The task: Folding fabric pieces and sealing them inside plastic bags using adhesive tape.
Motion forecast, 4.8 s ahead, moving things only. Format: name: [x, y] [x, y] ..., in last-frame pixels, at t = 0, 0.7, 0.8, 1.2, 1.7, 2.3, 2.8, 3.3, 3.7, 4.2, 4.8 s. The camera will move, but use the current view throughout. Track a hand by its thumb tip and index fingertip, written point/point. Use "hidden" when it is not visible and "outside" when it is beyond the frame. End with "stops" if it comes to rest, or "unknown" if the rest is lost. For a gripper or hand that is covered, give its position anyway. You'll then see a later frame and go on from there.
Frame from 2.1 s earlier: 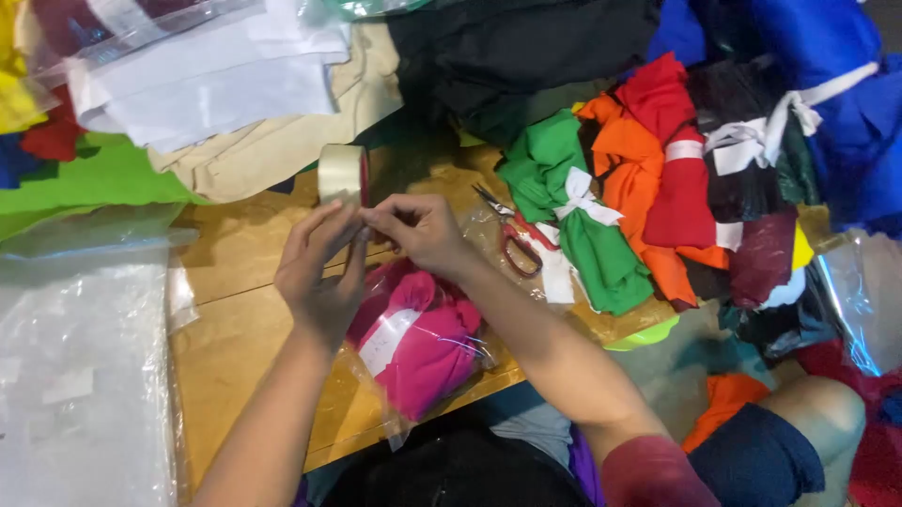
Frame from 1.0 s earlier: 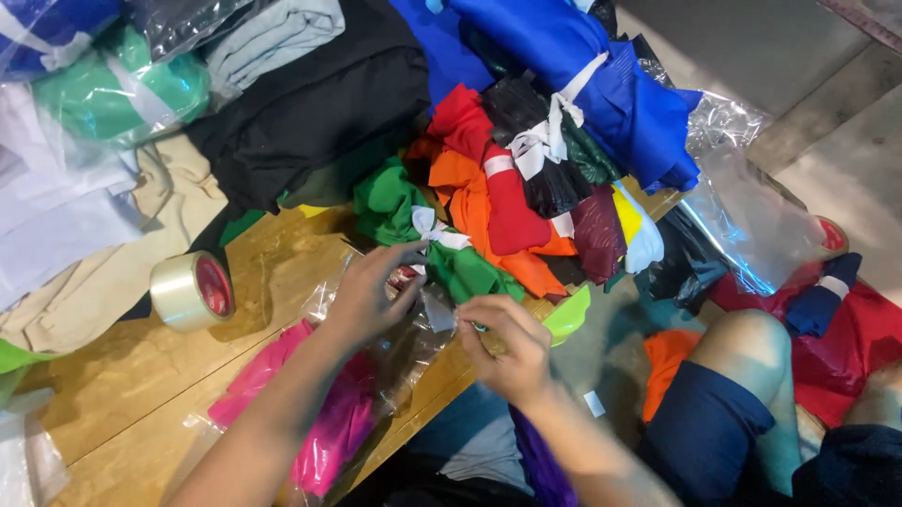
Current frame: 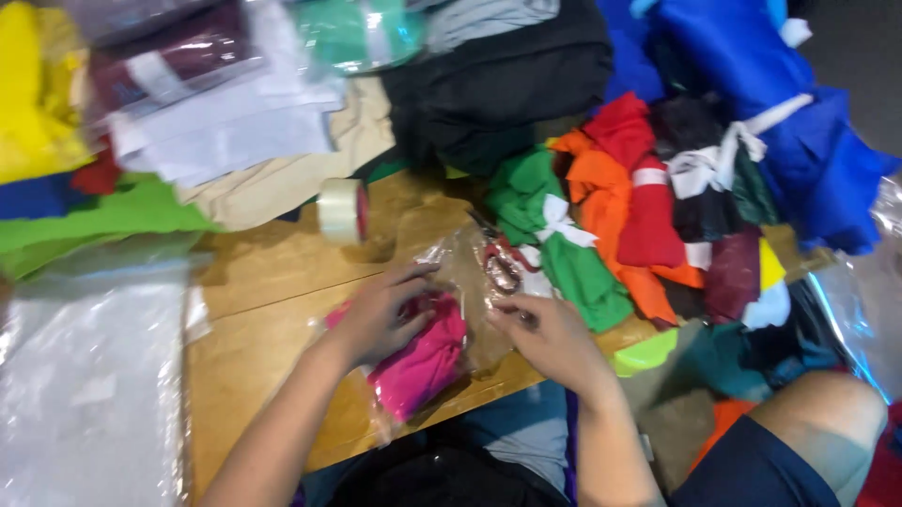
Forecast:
clear plastic bag with pink fabric bundle: [416, 349] [416, 342] [420, 337] [420, 335] [421, 341] [419, 343] [398, 345] [399, 359] [378, 363] [385, 369] [382, 378]
red-handled scissors: [499, 258] [499, 258] [499, 258] [499, 258] [499, 258] [499, 258] [449, 223] [460, 224] [471, 219] [465, 210] [455, 216]
left hand: [434, 314]/[442, 295] [407, 272]/[407, 276] [405, 270]/[403, 276] [409, 267]/[405, 271] [405, 265]/[402, 271] [421, 298]/[404, 255] [384, 271]/[376, 269] [378, 281]/[375, 272] [329, 298]/[336, 282] [337, 307]/[344, 286] [354, 315]/[350, 293]
right hand: [497, 320]/[488, 305] [584, 451]/[439, 390] unknown

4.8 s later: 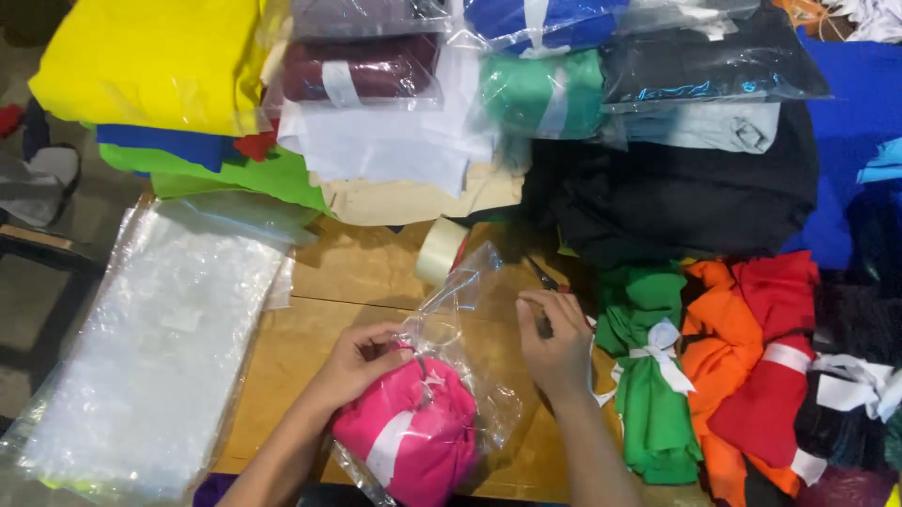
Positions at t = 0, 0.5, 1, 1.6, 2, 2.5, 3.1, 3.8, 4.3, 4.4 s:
clear plastic bag with pink fabric bundle: [416, 415] [421, 420] [422, 419] [426, 422] [482, 397] [473, 385] [510, 386] [520, 391] stops
roll of clear tape with red core: [443, 252] [443, 252] [443, 252] [443, 252] [443, 252] [443, 252] [443, 252] [472, 253] [514, 252] [513, 244]
left hand: [417, 355]/[421, 330] [409, 356]/[416, 332] [409, 357]/[416, 333] [406, 354]/[417, 335] [456, 350]/[454, 319] [430, 361]/[426, 317] [434, 311]/[441, 298] [448, 278]/[465, 253] [484, 275]/[508, 264] [485, 271]/[509, 258]
right hand: [518, 297]/[517, 297] [539, 345]/[534, 341] [515, 360]/[519, 357] [527, 370]/[526, 358] [531, 360]/[551, 337] [523, 330]/[530, 309] [577, 368]/[605, 335] [592, 377]/[605, 358] stops

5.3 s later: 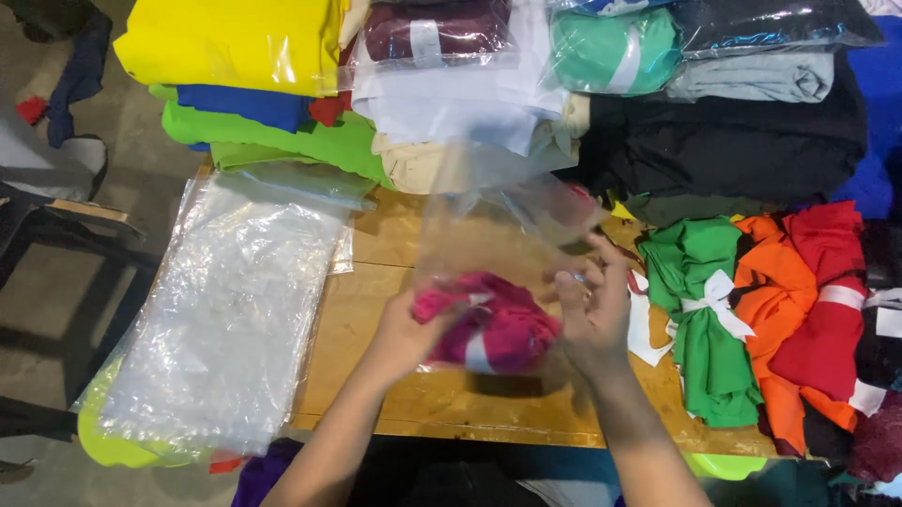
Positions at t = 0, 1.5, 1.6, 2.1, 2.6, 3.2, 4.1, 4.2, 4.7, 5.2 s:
clear plastic bag with pink fabric bundle: [490, 310] [435, 311] [436, 309] [442, 313] [468, 321] stops
left hand: [478, 315]/[471, 289] [403, 282]/[408, 314] [405, 282]/[409, 314] [419, 286]/[421, 313] [462, 294]/[446, 283] [539, 252]/[542, 243] [519, 244]/[526, 241] [520, 239]/[528, 234] [541, 207]/[544, 196] [548, 197]/[549, 191]
right hand: [569, 270]/[589, 235] [493, 261]/[493, 261] [498, 258]/[496, 259] [584, 214]/[590, 217] [576, 218]/[577, 212] [568, 221]/[576, 215] [580, 220]/[578, 210] [580, 219]/[582, 210] [566, 235]/[577, 204] [561, 236]/[563, 223]

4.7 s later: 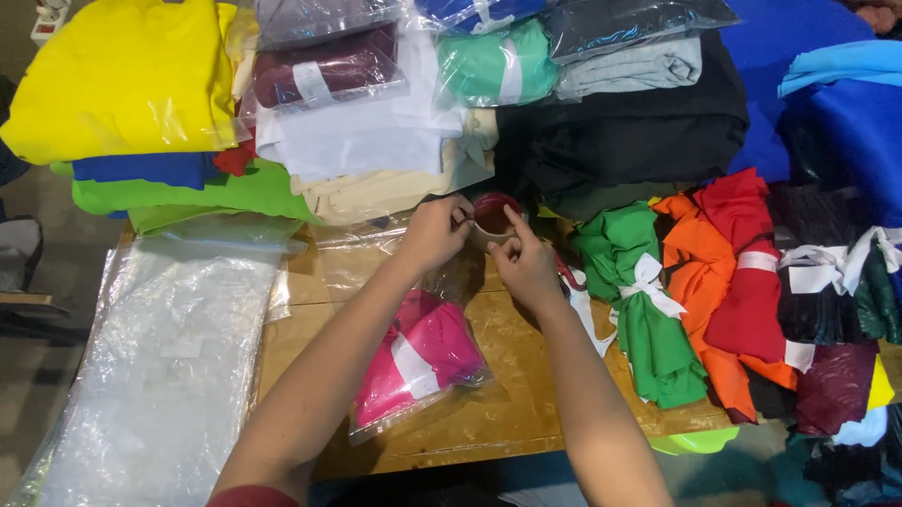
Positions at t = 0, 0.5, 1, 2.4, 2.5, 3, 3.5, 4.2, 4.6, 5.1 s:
roll of clear tape with red core: [495, 218] [501, 216] [501, 217] [484, 260] [487, 261] [487, 271] [487, 268] [486, 271] [487, 269] [486, 255]
left hand: [469, 224]/[472, 212] [475, 213]/[475, 207] [475, 219]/[468, 222] [467, 244]/[473, 222] [467, 245]/[478, 225] [474, 242]/[482, 235] [472, 250]/[477, 246] [475, 238]/[480, 233] [468, 242]/[471, 241] [470, 221]/[474, 219]
right hand: [497, 248]/[501, 215] [493, 249]/[493, 235] [498, 247]/[496, 238] [509, 232]/[522, 223] [506, 234]/[510, 216] [501, 241]/[495, 238] [503, 241]/[497, 239] [503, 241]/[498, 240] [504, 239]/[498, 238] [508, 230]/[505, 224]

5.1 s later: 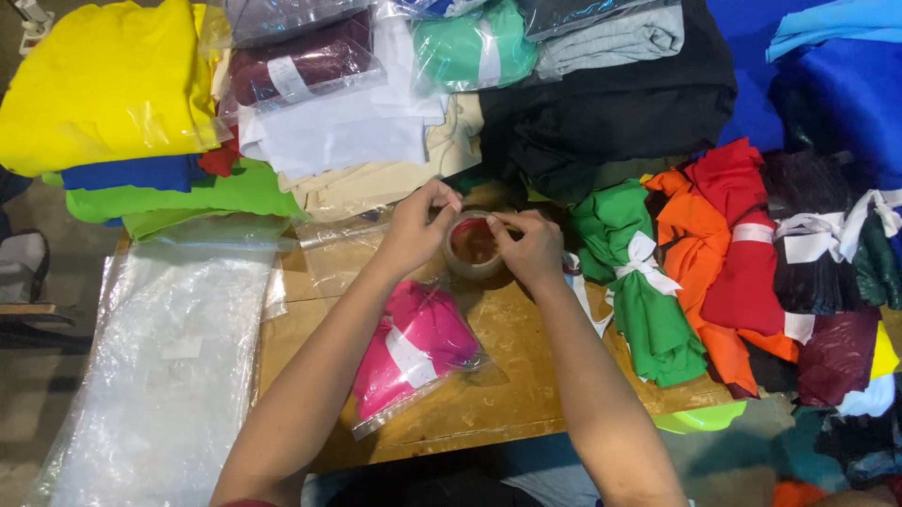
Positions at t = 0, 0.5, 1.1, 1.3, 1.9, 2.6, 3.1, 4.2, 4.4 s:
small strip of clear tape: [475, 211] [460, 230] [409, 246] [306, 261] [113, 158] [92, 141] [92, 135] hidden hidden
left hand: [456, 210]/[460, 208] [458, 225]/[463, 222] [381, 247]/[386, 242] [273, 282]/[262, 266] [82, 247]/[71, 230] [95, 193]/[65, 161] [103, 204]/[71, 170] [422, 410]/[431, 301] [456, 423]/[477, 326]
right hand: [495, 217]/[493, 211] [459, 235]/[458, 230] [440, 247]/[437, 246] [345, 245]/[337, 242] [125, 145]/[121, 150] [116, 142]/[127, 141] [124, 181]/[127, 145] [454, 403]/[445, 283] [467, 297]/[437, 283]

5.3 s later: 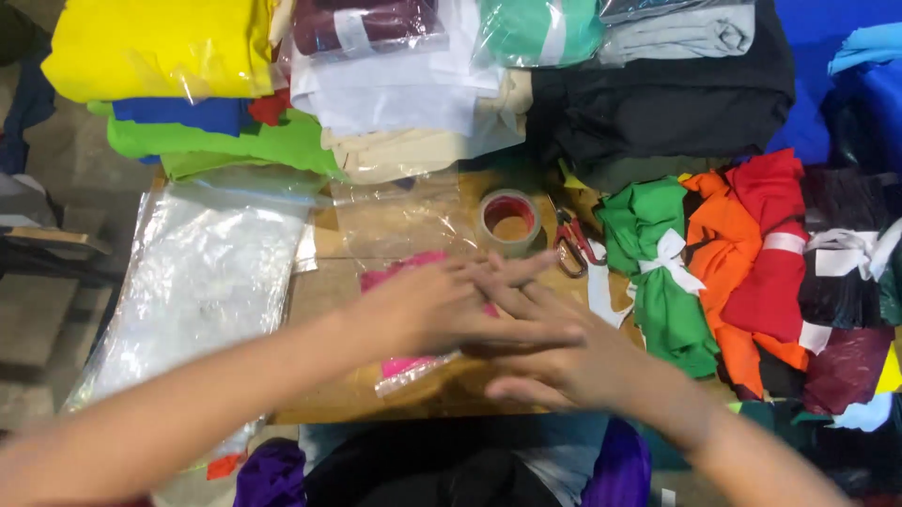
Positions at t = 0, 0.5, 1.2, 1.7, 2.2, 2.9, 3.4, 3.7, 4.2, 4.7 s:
clear plastic bag with pink fabric bundle: [406, 289] [406, 289] [406, 289] [406, 289] [424, 292] [426, 292] [416, 292] [420, 292] [419, 290] [426, 285]
left hand: [490, 331]/[554, 342] [377, 301]/[390, 342] [386, 299]/[409, 321] [423, 323]/[425, 322] [442, 336]/[441, 317] [441, 329]/[443, 311] [448, 329]/[440, 293] [445, 329]/[438, 292] [443, 321]/[432, 288] [433, 318]/[437, 281]
right hand: [490, 196]/[505, 202] [521, 328]/[507, 311] [532, 339]/[525, 331] [530, 323]/[514, 316] [526, 312]/[513, 301] [521, 315]/[509, 310] [508, 288]/[493, 279] [488, 298]/[485, 278] [485, 285]/[486, 266] [454, 302]/[458, 264]

